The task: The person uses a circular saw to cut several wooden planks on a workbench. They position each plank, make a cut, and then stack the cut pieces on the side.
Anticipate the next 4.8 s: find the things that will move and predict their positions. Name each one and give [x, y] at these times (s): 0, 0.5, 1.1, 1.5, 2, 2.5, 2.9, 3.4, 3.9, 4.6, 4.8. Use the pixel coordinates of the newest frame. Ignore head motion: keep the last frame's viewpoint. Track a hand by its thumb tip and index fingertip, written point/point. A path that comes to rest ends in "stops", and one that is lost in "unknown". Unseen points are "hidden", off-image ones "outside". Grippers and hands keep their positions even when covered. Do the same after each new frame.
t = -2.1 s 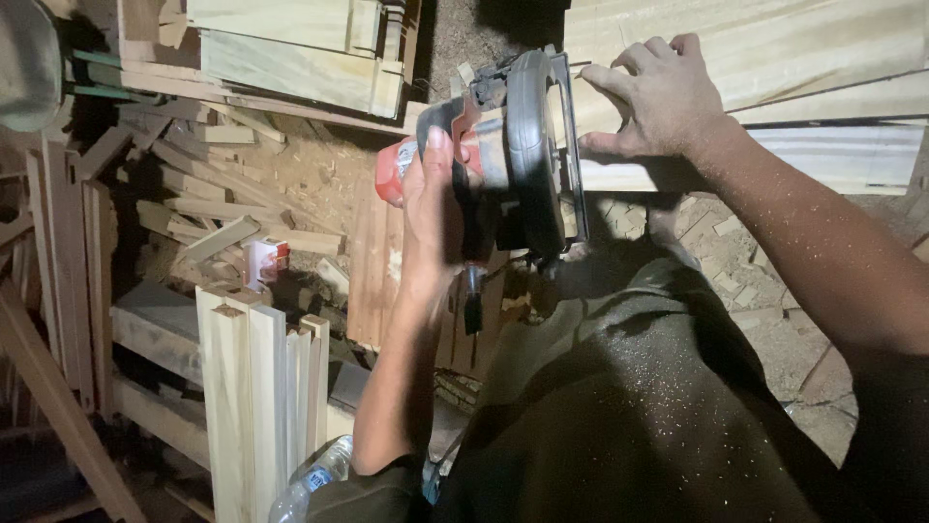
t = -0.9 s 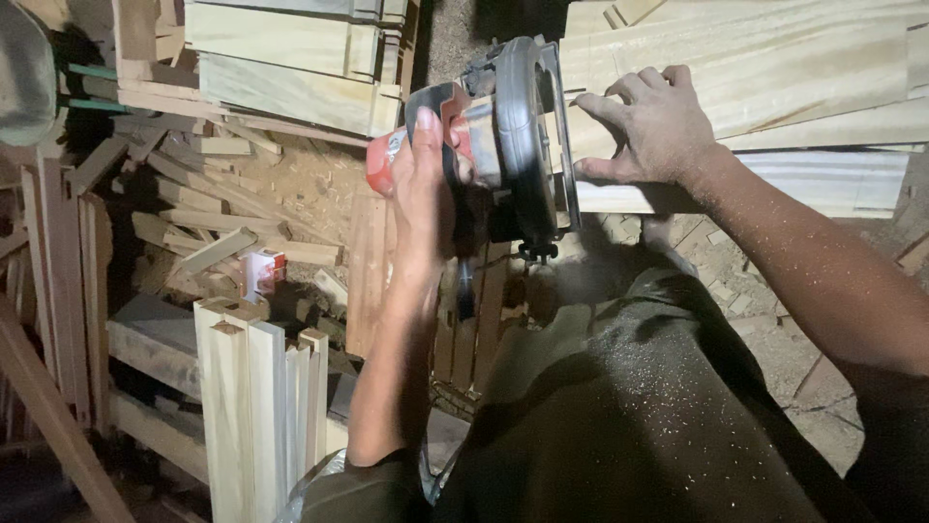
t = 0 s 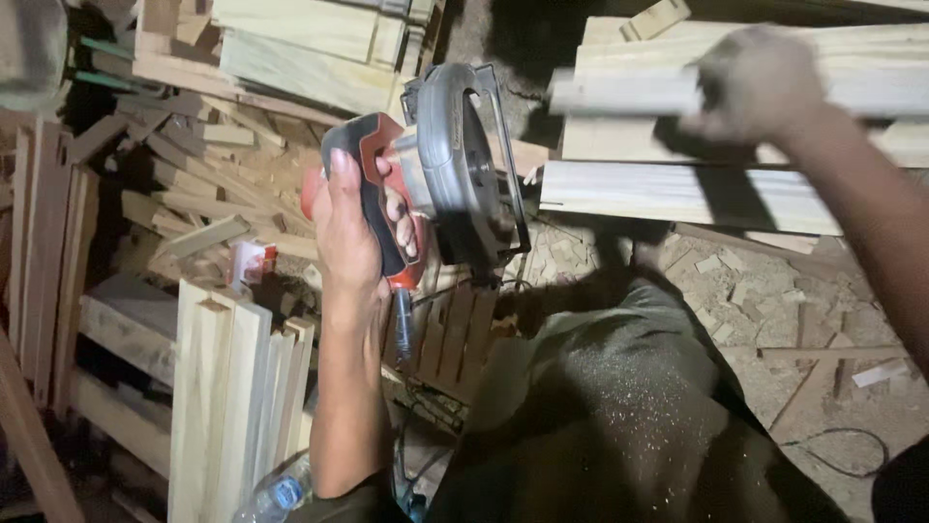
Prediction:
red and grey circular saw: [428, 174] [444, 214] [507, 176] [510, 165] [510, 161] [513, 155] [513, 146] [516, 131] [518, 119] [518, 99] [511, 88]
wide pale plank with a greyish face: [748, 90] [724, 104] [740, 94] [741, 95] [743, 93] [745, 99] [747, 97] [750, 97] [751, 99] [753, 102] [755, 107]
left hand: [331, 149]/[387, 163] [372, 200]/[418, 176] [451, 164]/[485, 136] [454, 147]/[493, 126] [456, 135]/[494, 117] [461, 127]/[498, 112] [460, 119]/[499, 106] [459, 95]/[492, 94] [459, 81]/[493, 81] [452, 47]/[483, 89] [448, 17]/[477, 68]
right hand: [671, 126]/[691, 67] [608, 119]/[616, 63] [591, 143]/[604, 74] [594, 147]/[606, 77] [591, 146]/[609, 80] [592, 148]/[606, 81] [594, 149]/[606, 81] [596, 150]/[607, 80] [593, 154]/[608, 88] stops

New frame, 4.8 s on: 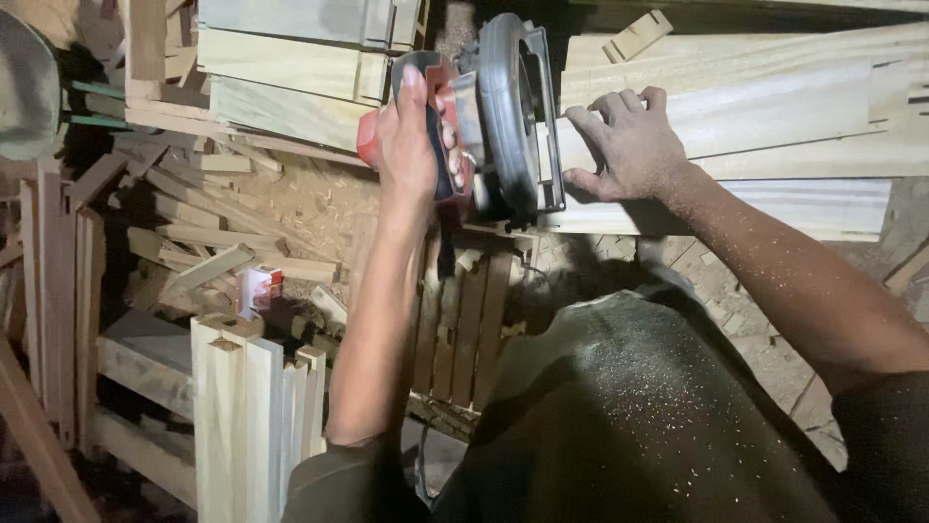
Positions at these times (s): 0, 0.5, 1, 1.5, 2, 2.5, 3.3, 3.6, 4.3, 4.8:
red and grey circular saw: [473, 128] [391, 239] [368, 319] [392, 334] [405, 332] [405, 335] [419, 318] [397, 328] [410, 343] [410, 343]
wide pale plank with a greyish face: [718, 122] [699, 109] [640, 96] [640, 96] [640, 96] [640, 96] [658, 107] [610, 128] [518, 88] [469, 95]
left hand: [404, 67]/[438, 110] [357, 250]/[361, 228] [343, 325]/[340, 308] [374, 324]/[383, 325] [398, 328]/[402, 329] [422, 337]/[433, 334] [464, 346]/[473, 356] [476, 337]/[478, 352] [543, 195]/[529, 186] [531, 138]/[527, 135]
right hand: [567, 177]/[575, 109] [573, 160]/[577, 100] [487, 321]/[493, 306] [508, 293]/[514, 298] [488, 274]/[499, 273] [425, 305]/[441, 296] [539, 158]/[531, 86] [591, 176]/[564, 93] [520, 79]/[511, 89] [501, 131]/[492, 86]

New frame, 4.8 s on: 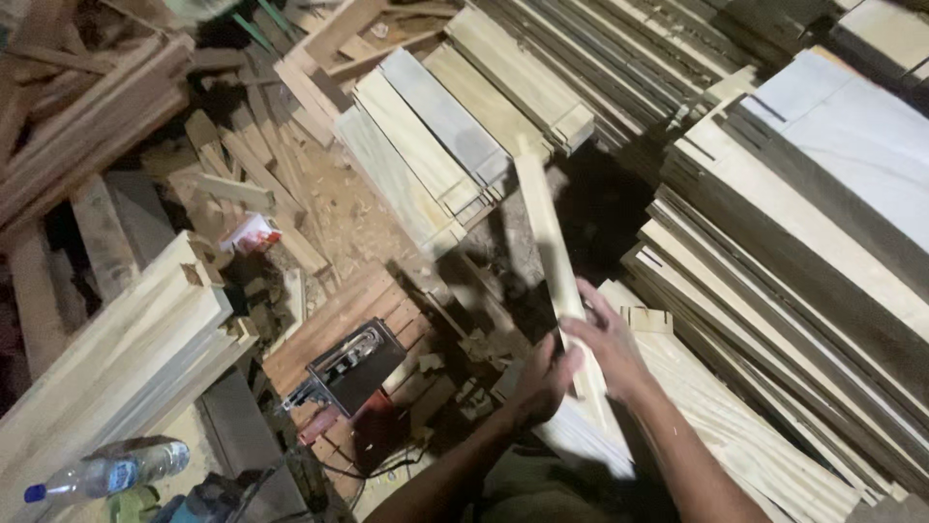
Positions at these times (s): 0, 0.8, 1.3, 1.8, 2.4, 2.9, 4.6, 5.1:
wide pale plank with a greyish face: [563, 291] [497, 88] [509, 112] stops
white plank with lilac streaks: [581, 436] [581, 436] [581, 436] [581, 436] [604, 490] [625, 507] [614, 486] [614, 486]
cream plank with a small edge knot: [711, 421] [711, 421] [711, 421] [711, 421] [711, 421] [711, 421] [711, 421] [708, 450]
left hand: [577, 355]/[573, 338] [609, 371]/[569, 328] [608, 371]/[569, 327] [584, 381]/[553, 327] [538, 400]/[510, 352] [560, 404]/[542, 356] [602, 337]/[591, 279] [454, 434]/[441, 417]
right hand: [562, 332]/[580, 287] [510, 143]/[529, 98] [520, 210]/[526, 191] [675, 480]/[726, 457] outside outside unknown

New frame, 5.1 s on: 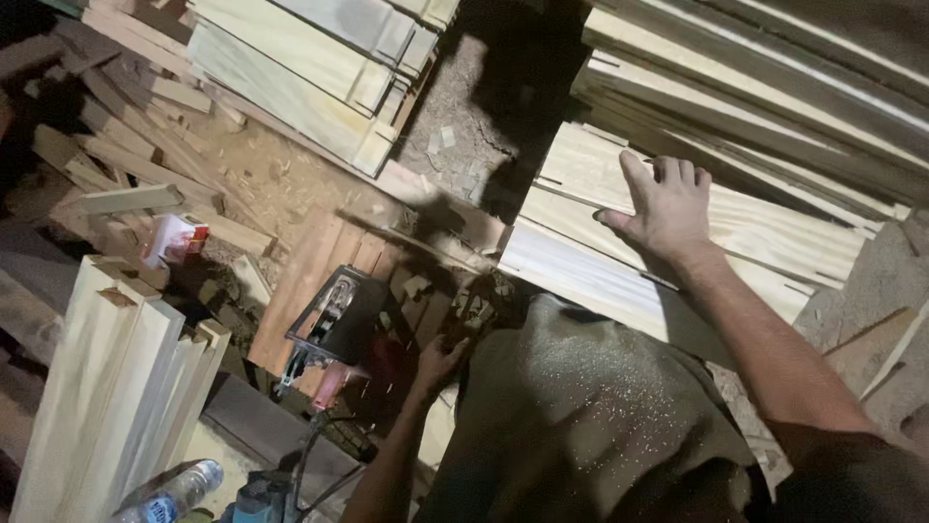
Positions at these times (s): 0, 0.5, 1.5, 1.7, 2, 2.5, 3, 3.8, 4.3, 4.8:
cream plank with a small edge knot: [697, 211] [684, 239] [665, 256] [667, 257] [670, 254] [670, 254] [670, 254] [670, 254] [672, 251] [707, 211]
cream plank with slotted ends: hidden [697, 199] [697, 199] [697, 199] [697, 199] [692, 207] outside hidden hidden hidden
left hand: [469, 338]/[451, 332] [509, 284]/[491, 265] [524, 275]/[503, 254] [523, 271]/[507, 256] [515, 261]/[505, 242] [546, 220]/[520, 194] [528, 243]/[503, 237] [539, 248]/[508, 224] [555, 215]/[538, 210] [570, 183]/[559, 179]
right hand: [595, 223]/[624, 162] [602, 256]/[625, 188] [650, 261]/[675, 221] [683, 299]/[690, 287] [817, 344]/[828, 342] [634, 234]/[655, 174] [823, 109]/outside [681, 186]/[695, 140] [761, 279]/[819, 282] [821, 268]/[879, 266]

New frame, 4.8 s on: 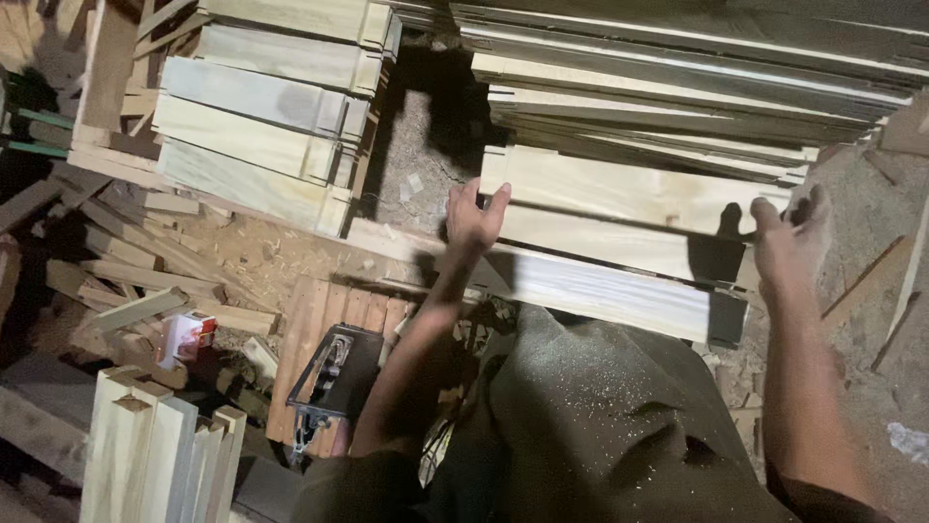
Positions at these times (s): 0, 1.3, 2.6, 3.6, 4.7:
red and grey circular saw: [334, 381] [334, 381] [349, 386] [402, 367] [454, 352]
white plank with lilac streaks: [617, 295] [604, 281] [600, 273] [611, 275] [626, 274]
cream plank with a small edge knot: [631, 192] [642, 160] [642, 160] hidden hidden
left hand: [505, 196]/[497, 194] [259, 385]/[268, 385] [341, 407]/[355, 403] [392, 366]/[385, 321] [409, 316]/[440, 318]
right hand: [756, 218]/[813, 202] [563, 307]/[568, 239] [554, 295]/[567, 238] [510, 296]/[523, 238] [517, 291]/[535, 240]

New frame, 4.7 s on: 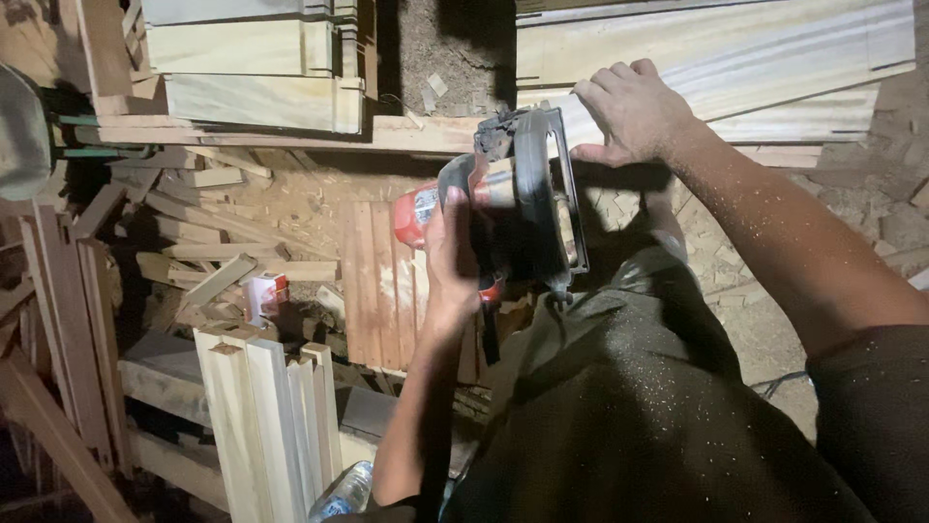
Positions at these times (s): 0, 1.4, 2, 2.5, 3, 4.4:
red and grey circular saw: [504, 203] [502, 189] [500, 173] [499, 160] [496, 148] [424, 214]
white plank with lilac streaks: [718, 87] [719, 90] [725, 88] [727, 88] [727, 91] [702, 103]
left hand: [450, 195]/[488, 194] [448, 177]/[476, 200] [443, 159]/[474, 188] [443, 142]/[478, 160] [440, 124]/[473, 140] [347, 207]/[394, 210]
right hand: [576, 160]/[588, 91] [577, 164]/[591, 98] [578, 165]/[590, 98] [578, 169]/[590, 100] [580, 169]/[592, 101] [558, 184]/[542, 107]

